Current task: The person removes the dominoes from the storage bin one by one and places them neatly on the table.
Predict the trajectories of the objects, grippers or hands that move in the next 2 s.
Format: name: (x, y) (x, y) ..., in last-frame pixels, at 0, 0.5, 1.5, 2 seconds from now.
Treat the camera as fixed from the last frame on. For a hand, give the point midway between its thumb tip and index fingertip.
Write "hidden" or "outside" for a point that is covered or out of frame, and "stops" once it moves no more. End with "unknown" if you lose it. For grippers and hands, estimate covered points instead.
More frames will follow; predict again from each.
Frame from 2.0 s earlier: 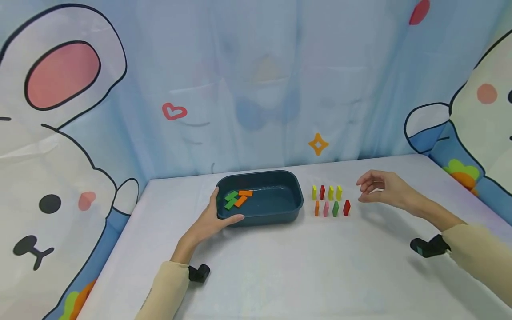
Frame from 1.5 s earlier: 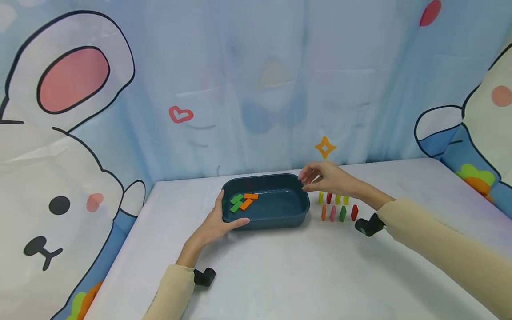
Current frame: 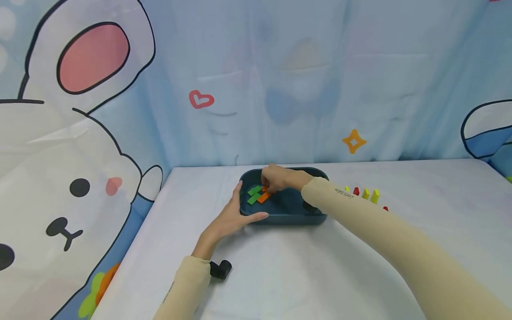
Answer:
right hand: (280, 188) (279, 191) (283, 193) (286, 197)

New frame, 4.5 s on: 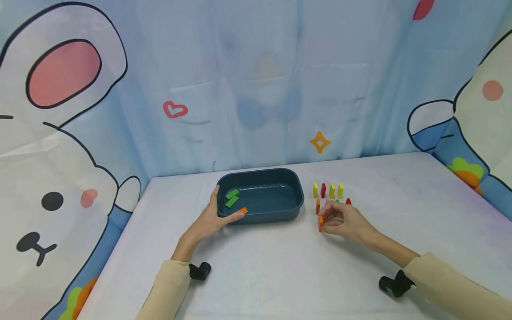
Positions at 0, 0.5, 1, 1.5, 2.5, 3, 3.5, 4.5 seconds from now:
orange domino: (242, 211) (242, 211) (242, 211) (242, 211) (242, 211) hidden hidden (261, 208)
right hand: (333, 221) (333, 221) (341, 226) (333, 209) (249, 195) (246, 209) (253, 215) (263, 210)

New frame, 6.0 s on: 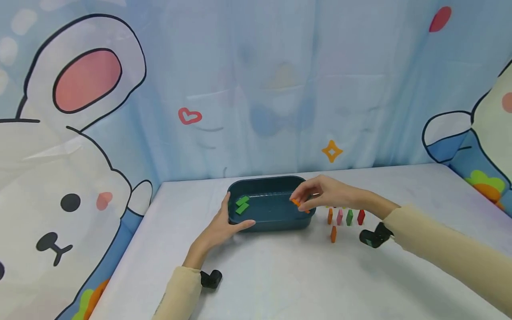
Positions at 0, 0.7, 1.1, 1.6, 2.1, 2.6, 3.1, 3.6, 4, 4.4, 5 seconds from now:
orange domino: (300, 205) (350, 226) (346, 234) (346, 234) (346, 235) (344, 237) (344, 237) (344, 237) (344, 237) hidden hidden
right hand: (309, 204) (359, 220) (355, 230) (354, 233) (355, 233) (363, 236) (347, 243) (287, 198) (268, 199) (259, 201) (253, 207)

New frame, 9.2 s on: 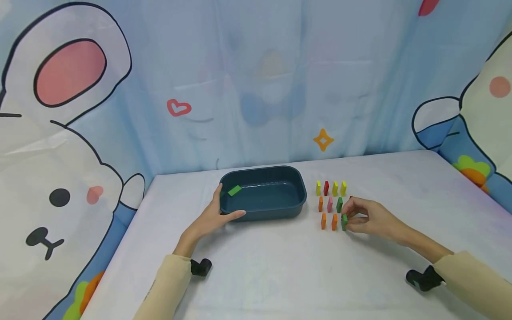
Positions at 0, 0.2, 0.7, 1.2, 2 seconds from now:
right hand: (354, 219) (355, 220) (356, 220) (375, 222) (296, 181)

